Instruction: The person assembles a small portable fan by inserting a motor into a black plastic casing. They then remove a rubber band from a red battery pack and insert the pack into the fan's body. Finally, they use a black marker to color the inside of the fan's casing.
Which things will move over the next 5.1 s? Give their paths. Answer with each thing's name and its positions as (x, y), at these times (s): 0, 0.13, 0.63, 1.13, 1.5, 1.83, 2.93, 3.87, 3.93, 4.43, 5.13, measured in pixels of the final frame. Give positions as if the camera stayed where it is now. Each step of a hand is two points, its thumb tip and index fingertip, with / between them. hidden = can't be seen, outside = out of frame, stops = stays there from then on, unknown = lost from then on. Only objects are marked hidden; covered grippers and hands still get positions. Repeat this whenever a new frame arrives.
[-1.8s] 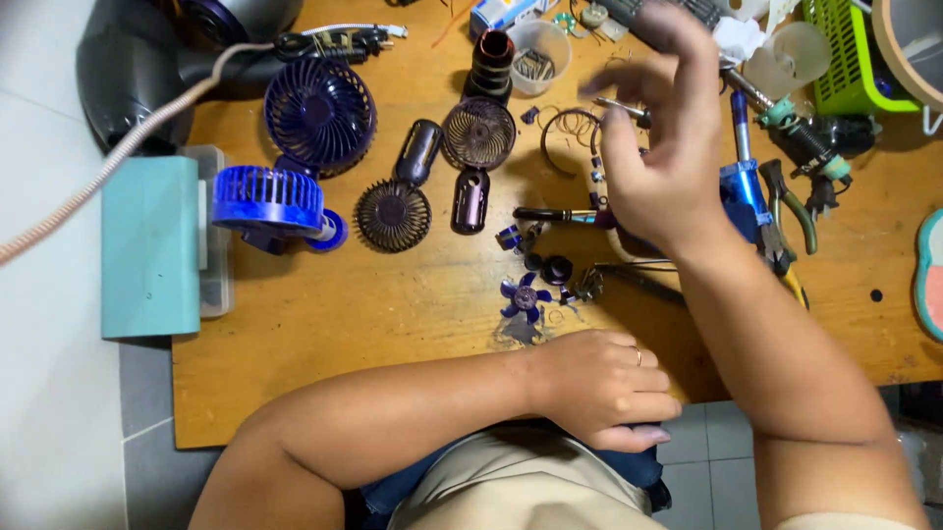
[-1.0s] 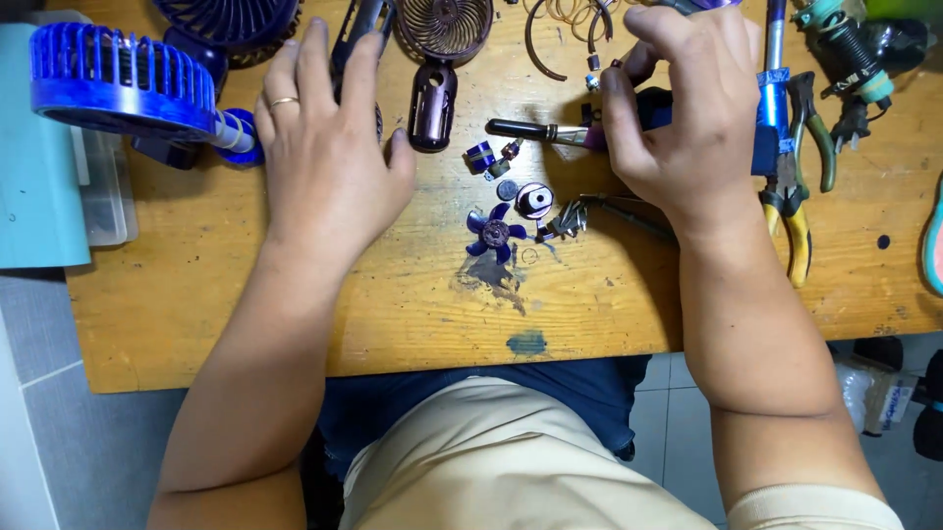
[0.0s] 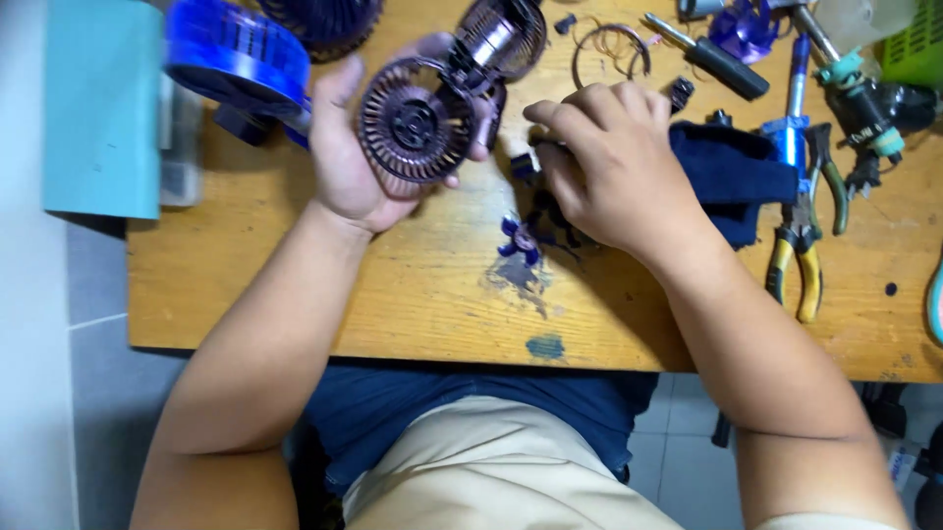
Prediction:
dark purple fan rear casing half with slotted cage: (424, 110) (422, 112) (429, 116) (468, 97) (471, 114) (480, 131) (497, 88) (502, 84) (504, 84) (511, 82) (514, 86)
dark purple fan front casing half with spiral grille: (501, 44) (501, 44) (526, 55) (700, 10) (707, 10) (614, 79) (566, 80) (545, 82) (545, 82) (548, 86) (553, 85)
left hand: (357, 61)/(448, 45) (368, 64)/(447, 37) (351, 91)/(452, 43) (370, 51)/(486, 48) (398, 70)/(501, 83) (414, 73)/(514, 111) (532, 180)/(536, 160) (537, 177)/(535, 167) (539, 176)/(535, 170) (542, 176)/(533, 177) (541, 180)/(536, 180)
right hand: (537, 153)/(531, 112) (484, 156)/(507, 113) (484, 130)/(518, 140) (661, 130)/(691, 65) (626, 145)/(626, 84) (584, 172)/(613, 103) (545, 213)/(550, 149) (540, 214)/(548, 145) (541, 214)/(548, 145) (539, 217)/(546, 141) (531, 226)/(548, 139)

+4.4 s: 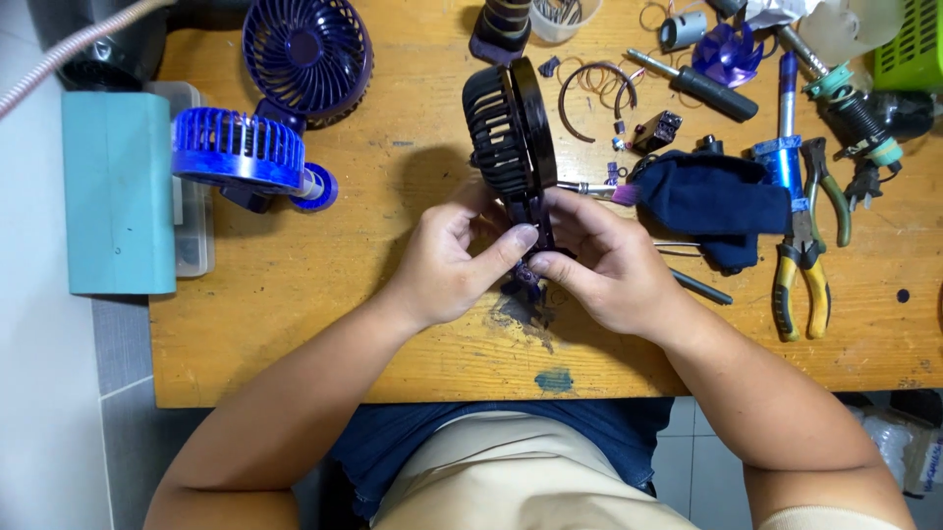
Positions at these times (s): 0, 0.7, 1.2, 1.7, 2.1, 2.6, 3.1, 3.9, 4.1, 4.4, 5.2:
dark purple fan rear casing half with slotted cage: (498, 147) (502, 149) (495, 151) (494, 143) (491, 142) (491, 145) (482, 147) (479, 156) stops
dark purple fan front casing half with spiral grille: (535, 144) (540, 144) (533, 146) (531, 136) (531, 132) (522, 137) (511, 143) (506, 147) stops
left hand: (536, 228)/(528, 228) (535, 231)/(532, 230) (533, 224)/(526, 224) (532, 225)/(531, 211) (535, 224)/(530, 201) (539, 229)/(533, 211) (532, 223)/(538, 209) (544, 225)/(545, 212) stops
right hand: (538, 261)/(539, 187) (531, 270)/(540, 186) (535, 266)/(547, 180) (539, 258)/(540, 179) (543, 245)/(534, 178) (537, 257)/(536, 181) (520, 270)/(532, 180) (529, 261)/(541, 176) (532, 261)/(540, 175) (528, 264)/(539, 175) (532, 249)/(548, 186)

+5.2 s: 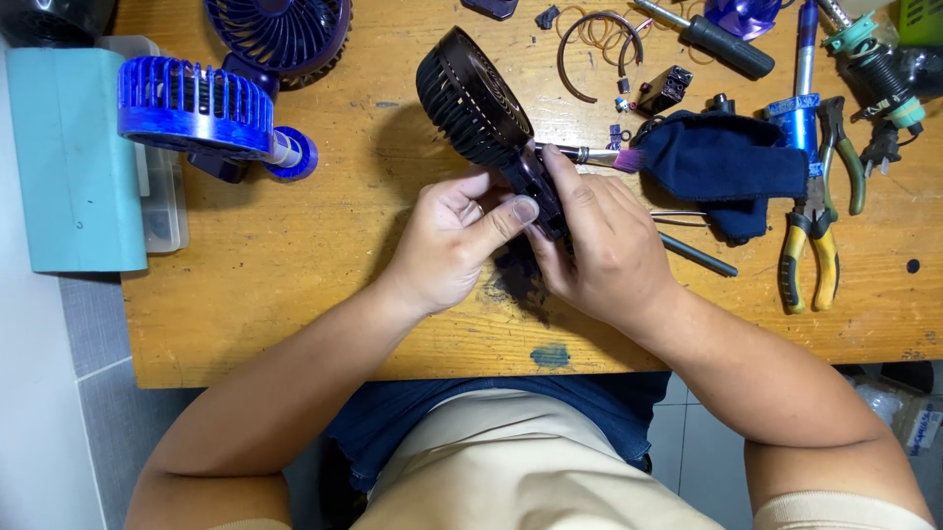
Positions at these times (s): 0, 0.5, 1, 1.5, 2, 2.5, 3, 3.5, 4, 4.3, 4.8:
dark purple fan rear casing half with slotted cage: (471, 121) (469, 124) (473, 115) (486, 102) (475, 118) (539, 207) (541, 220) (550, 242) (594, 167) (563, 182) (563, 197)
dark purple fan front casing half with spiral grille: (497, 106) (492, 109) (470, 105) (478, 137) (472, 148) (536, 250) (540, 257) (551, 273) (603, 209) (581, 217) (575, 224)
left hand: (542, 197)/(544, 181) (535, 196)/(549, 179) (514, 170)/(529, 192) (517, 206)/(542, 185) (453, 168)/(435, 68) (528, 240)/(515, 176) (533, 277)/(521, 179) (538, 254)/(546, 209) (533, 275)/(523, 155) (528, 247)/(523, 163) (540, 260)/(531, 180)
right hand: (527, 219)/(545, 148) (530, 216)/(543, 149) (539, 220)/(546, 140) (532, 222)/(542, 199) (543, 207)/(559, 163) (564, 269)/(587, 163) (582, 263)/(579, 178) (569, 287)/(578, 203) (668, 223)/(640, 143) (656, 210)/(605, 119) (629, 216)/(581, 150)

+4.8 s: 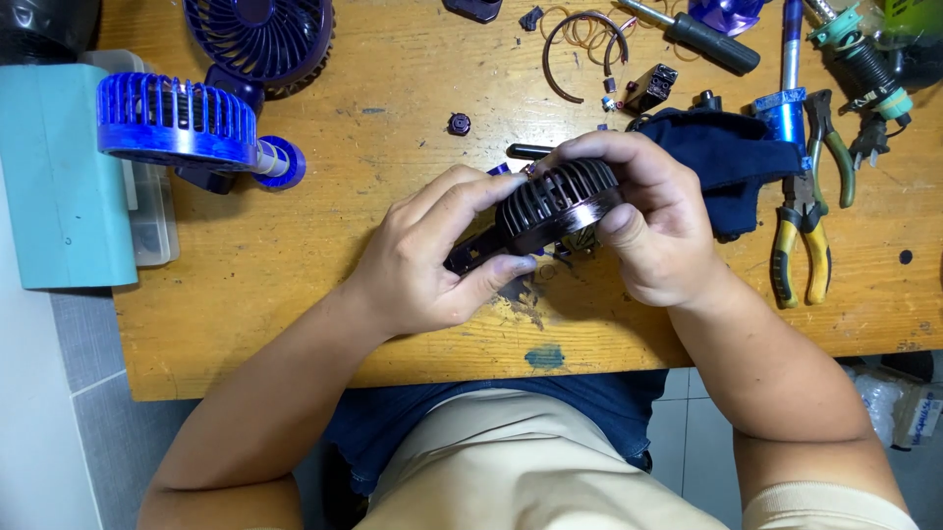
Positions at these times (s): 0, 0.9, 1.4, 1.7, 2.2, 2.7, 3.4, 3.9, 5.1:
dark purple fan rear casing half with slotted cage: (548, 200) (562, 194) (540, 159) (540, 158) (435, 82) (412, 73) (409, 86) (414, 74) (417, 76)
dark purple fan front casing half with spiral grille: (561, 227) (573, 219) (546, 176) (546, 177) (437, 79) (414, 70) (412, 83) (415, 71) (418, 76)
black-handled brush with purple bristles: (530, 152) (530, 152) (530, 152) (530, 152) (530, 152) (530, 152) (608, 126) (577, 157) (576, 163)
dark blue cloth: (728, 159) (728, 159) (728, 159) (728, 159) (728, 159) (728, 159) (728, 159) (728, 159) (660, 133)
left hand: (527, 263)/(516, 184) (526, 254)/(530, 176) (510, 205)/(525, 169) (510, 204)/(528, 161) (458, 153)/(443, 128) (440, 128)/(425, 118) (428, 134)/(393, 156) (428, 131)/(385, 113) (449, 162)/(400, 150)
right hand: (613, 218)/(565, 152) (613, 211)/(587, 116) (585, 176)/(571, 95) (585, 181)/(578, 91) (653, 118)/(671, 48) (597, 141)/(593, 106) (610, 158)/(602, 103) (589, 184)/(583, 154) (644, 95)/(663, 29)

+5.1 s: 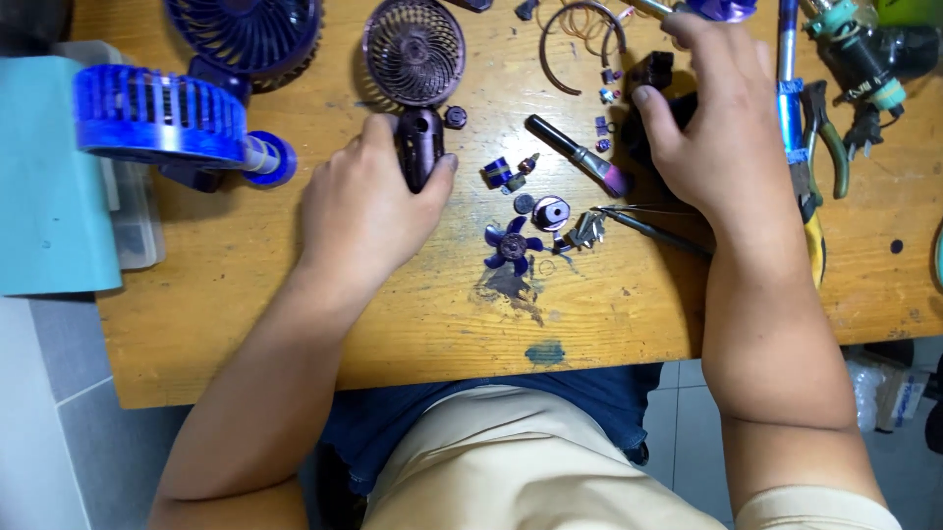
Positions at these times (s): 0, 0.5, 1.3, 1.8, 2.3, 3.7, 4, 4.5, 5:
dark purple fan rear casing half with slotted cage: (414, 71) (405, 67) (477, 70) (474, 67) (469, 62) (487, 87) stops
dark purple fan front casing half with spiral grille: (415, 71) (412, 66) (481, 66) (477, 64) (471, 59) (491, 81) stops
red and black battery pack with rubber bands: hidden hidden (596, 110) (577, 134) (568, 138) (569, 185) (573, 188) (622, 126) (588, 133)
black plastic base cap: (470, 4) (470, 4) (546, 140) (520, 165) (516, 168) (510, 210) (508, 210) (494, 228) (474, 225)
dark blue cloth: (670, 130) (740, 146) stops
left hand: (448, 160)/(397, 148) (451, 156)/(410, 147) (505, 180)/(464, 175) (488, 163)/(465, 161) (473, 161)/(440, 92) (542, 261)/(523, 174) (534, 254)/(512, 166) (506, 262)/(508, 194) (494, 232)/(493, 166)

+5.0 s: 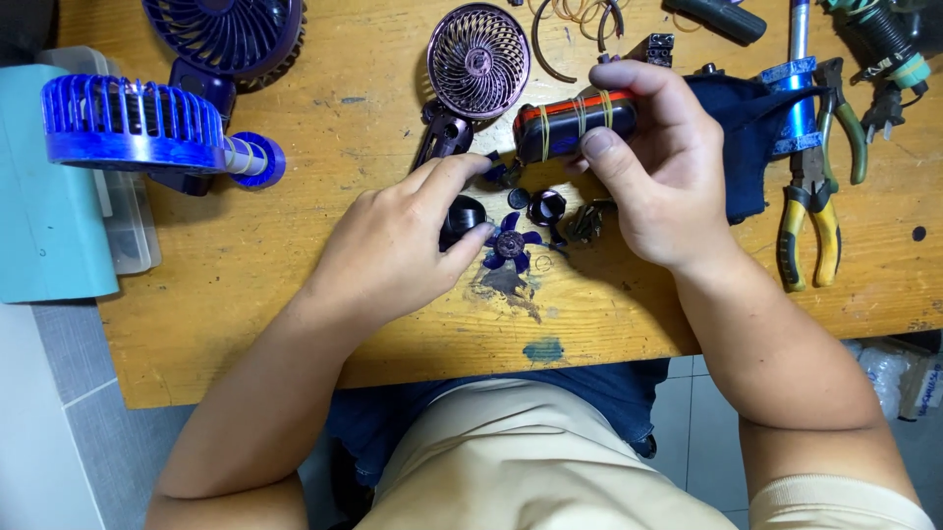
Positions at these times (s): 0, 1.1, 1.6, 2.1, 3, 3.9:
red and black battery pack with rubber bands: (575, 125) (519, 160) (519, 165) (516, 158) (522, 173) (500, 195)
black plastic base cap: (463, 222) (464, 250) stops
left hand: (484, 228)/(481, 160) (495, 195)/(485, 131) (492, 193)/(488, 142) (492, 190)/(478, 139) (503, 209)/(475, 158) (479, 192)/(512, 144)
right hand: (591, 134)/(601, 75) (571, 171)/(566, 112) (571, 167)/(562, 118) (574, 165)/(569, 115) (556, 188)/(553, 127) (538, 196)/(545, 145)

